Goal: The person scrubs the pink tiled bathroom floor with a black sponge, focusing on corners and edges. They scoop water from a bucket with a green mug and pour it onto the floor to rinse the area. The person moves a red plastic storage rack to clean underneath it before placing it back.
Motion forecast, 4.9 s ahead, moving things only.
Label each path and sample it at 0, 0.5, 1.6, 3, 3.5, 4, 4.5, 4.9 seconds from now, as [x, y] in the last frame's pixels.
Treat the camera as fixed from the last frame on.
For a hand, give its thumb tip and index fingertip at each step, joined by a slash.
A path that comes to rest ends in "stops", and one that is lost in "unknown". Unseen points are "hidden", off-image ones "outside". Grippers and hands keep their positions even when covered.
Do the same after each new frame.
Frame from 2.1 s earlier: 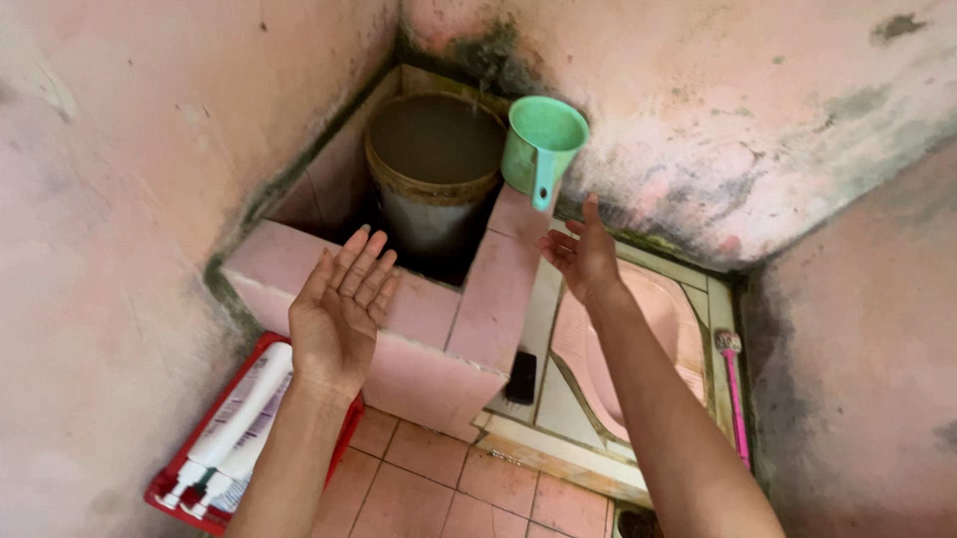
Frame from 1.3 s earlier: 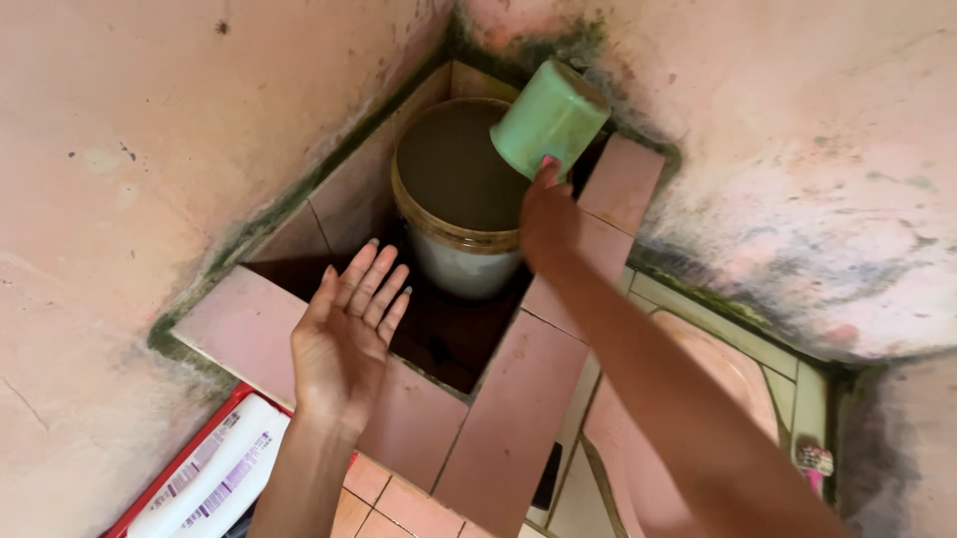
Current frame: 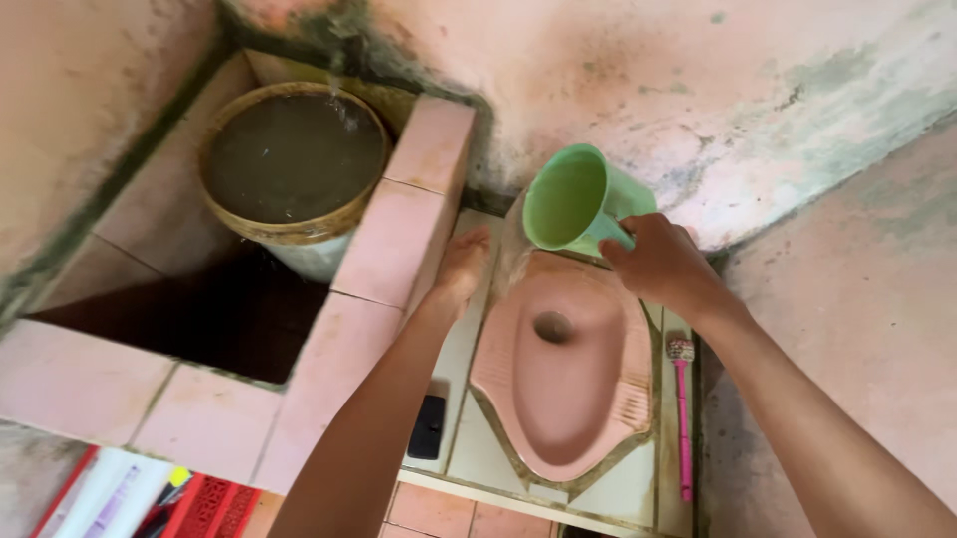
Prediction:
green plastic dipper mug: [586, 200] [632, 214] [805, 207] [303, 117] [269, 144] [323, 99] [648, 318] [728, 363]
left hand: [484, 245]/[490, 231] [537, 252]/[543, 257] [601, 276]/[602, 266] [174, 294]/[188, 272] [159, 296]/[166, 271] [183, 287]/[205, 270] [473, 305]/[483, 283] [547, 317]/[552, 297]
right hand: [606, 244]/[619, 249] [647, 258]/[649, 258] [766, 295]/[798, 230] [333, 168]/[338, 158] [298, 151]/[310, 175] [376, 150]/[377, 168] [692, 344]/[683, 368] [724, 380]/[743, 379]

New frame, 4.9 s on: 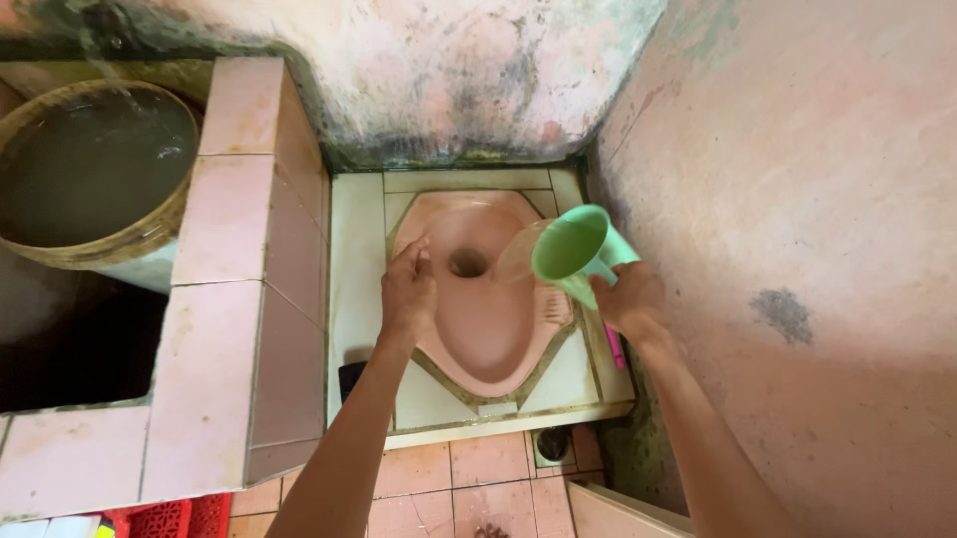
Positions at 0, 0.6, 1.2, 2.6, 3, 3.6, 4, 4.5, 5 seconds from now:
green plastic dipper mug: [583, 254] [601, 197] [610, 191] [132, 129] [92, 201] outside outside outside outside
left hand: [422, 255]/[426, 238] [423, 245]/[430, 226] [394, 231]/[396, 217] outside outside outside outside outside outside
right hand: [593, 275]/[612, 272] [596, 237]/[619, 222] [614, 227]/[638, 220] [186, 180]/[169, 144] [118, 221]/[146, 213] outside/[0, 266] outside outside outside

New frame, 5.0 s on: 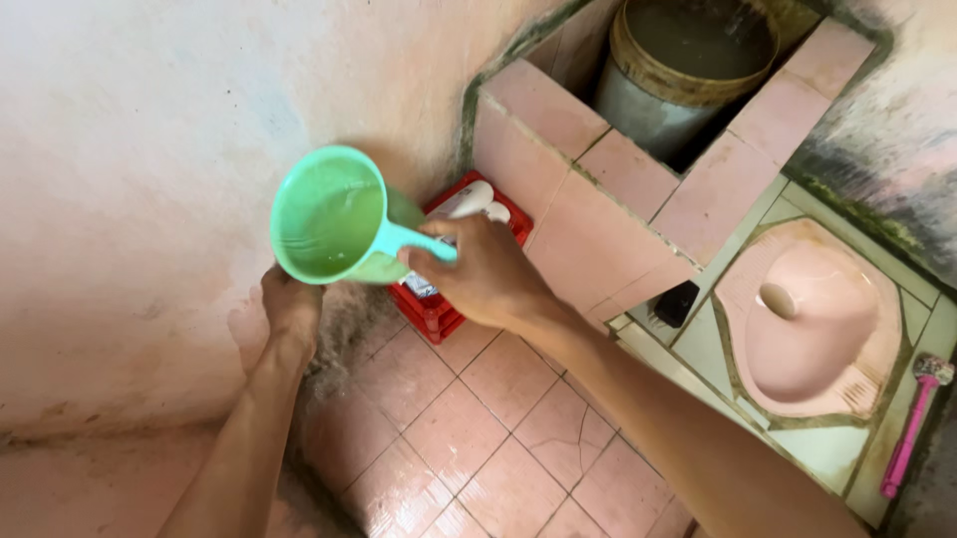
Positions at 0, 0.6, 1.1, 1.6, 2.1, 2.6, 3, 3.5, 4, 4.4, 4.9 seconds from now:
green plastic dipper mug: [344, 218] [462, 356] [782, 426] [912, 492] outside outside outside [872, 266] [912, 131] outside outside
left hand: [316, 256]/[324, 272] [364, 305]/[372, 310] [550, 313]/[549, 306] [658, 361]/[645, 366] [722, 407]/[718, 398] [722, 419]/[723, 411] [760, 373]/[746, 391] [801, 299]/[802, 335] [812, 182]/[795, 213] [924, 183]/[902, 211] outside/[947, 212]
right hand: [402, 255]/[411, 251] [514, 382]/[518, 358] [735, 446]/[759, 403] [823, 510]/[873, 473] outside outside [931, 498]/[888, 488] [859, 353]/[767, 366] [861, 307]/[873, 302] [828, 314]/[854, 314] [752, 381]/[796, 384]

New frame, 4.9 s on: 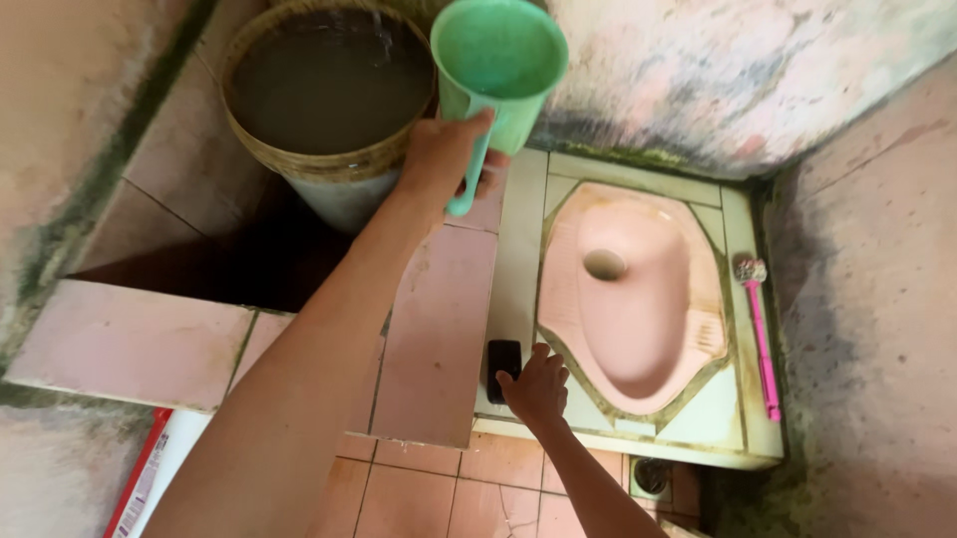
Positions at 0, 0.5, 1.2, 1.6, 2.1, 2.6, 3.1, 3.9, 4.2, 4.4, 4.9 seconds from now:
green plastic dipper mug: [496, 70] [441, 68] hidden hidden hidden hidden hidden hidden hidden hidden hidden
black scrubbing sponge brush: [502, 369] [484, 335] [464, 482] [483, 470] [490, 474] [412, 532] [549, 469] [532, 459] [584, 450] [516, 481] [617, 480]
left hand: [487, 106]/[494, 144] [336, 276]/[310, 239] [321, 474]/[308, 457] [361, 499]/[352, 480] [370, 509]/[357, 492] [392, 509]/[364, 485] [419, 534]/[365, 508] [432, 530]/[370, 494] [429, 525]/[370, 493] [433, 515]/[385, 481] [436, 511]/[401, 481]
right hand: [501, 379]/[538, 350] [476, 359]/[511, 320] [469, 470]/[483, 430] [486, 450]/[501, 419] [485, 440]/[500, 414] [406, 506]/[404, 471] [548, 432]/[564, 404] [529, 425]/[534, 398] [579, 413]/[602, 393] [508, 447]/[520, 416] [610, 445]/[620, 420]

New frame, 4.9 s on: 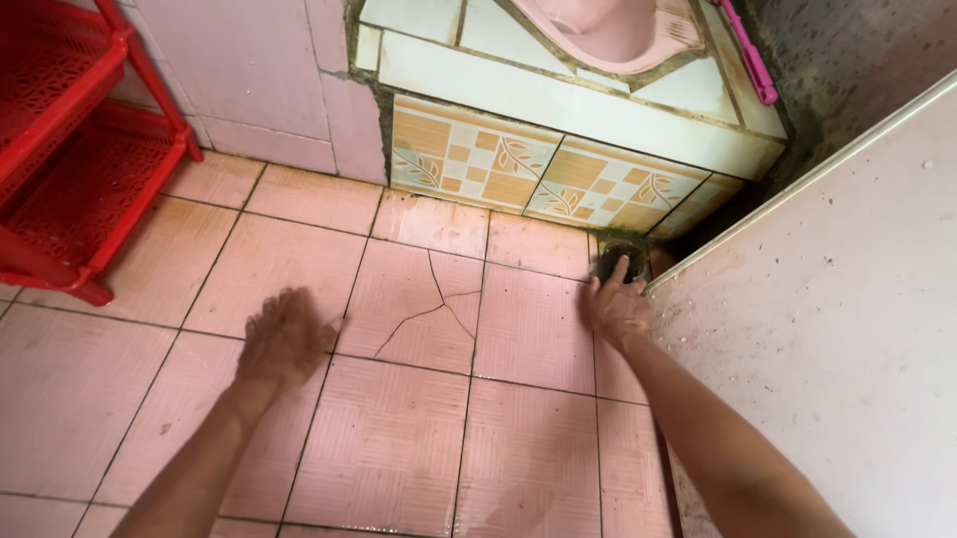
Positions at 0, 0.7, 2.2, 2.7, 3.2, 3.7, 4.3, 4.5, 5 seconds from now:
black scrubbing sponge brush: [616, 269] [571, 323] [326, 347] [302, 329] [323, 341] [253, 330] [193, 374] [164, 412] [197, 198]
left hand: [346, 318]/[300, 284] [309, 365]/[272, 338] [148, 509]/[62, 499] [181, 506]/[54, 506] [189, 521]/[51, 523] [203, 513]/[30, 496] [183, 528]/[15, 463] [182, 527]/[10, 463] [48, 283]/outside
right hand: [596, 280]/[611, 249] [561, 344]/[587, 305] [325, 378]/[325, 321] [306, 359]/[298, 303] [313, 370]/[319, 312] [247, 361]/[247, 297] [208, 409]/[168, 344] [199, 435]/[130, 393] [202, 227]/[183, 170]

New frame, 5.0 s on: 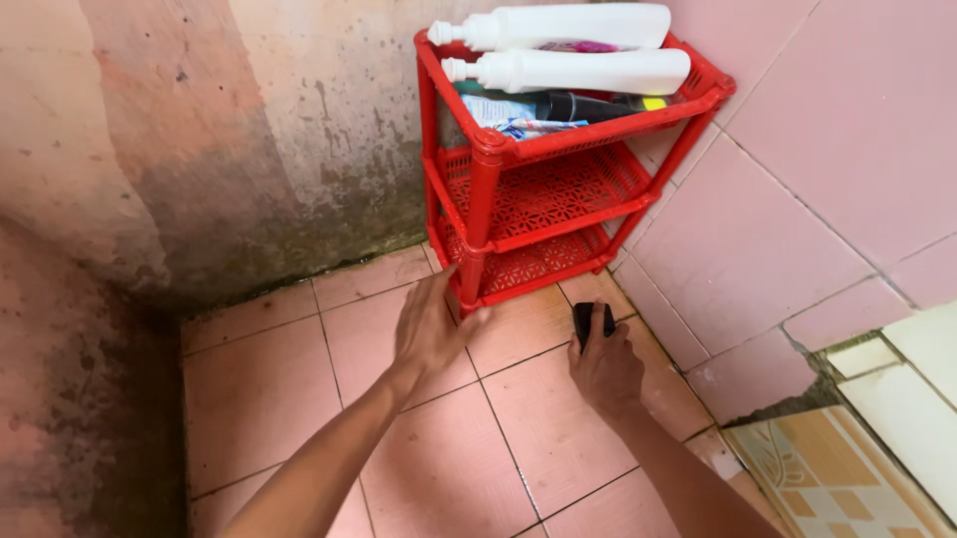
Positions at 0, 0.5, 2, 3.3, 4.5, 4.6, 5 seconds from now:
black scrubbing sponge brush: [592, 323] [590, 302] [530, 294] [514, 239] [522, 319] [532, 339] [516, 245]
red plastic storage rack: [546, 176] [516, 195] [361, 215] stops
left hand: [486, 314]/[448, 268] [458, 303]/[439, 281] [545, 388]/[500, 325] [564, 413]/[500, 321] [471, 309]/[492, 285] [475, 309]/[495, 283] [498, 305]/[521, 281]
right hand: [573, 341]/[606, 301] [571, 320]/[607, 273] [525, 312]/[540, 275] [503, 256]/[525, 222] [511, 345]/[527, 295] [521, 368]/[535, 311] [506, 265]/[526, 226]

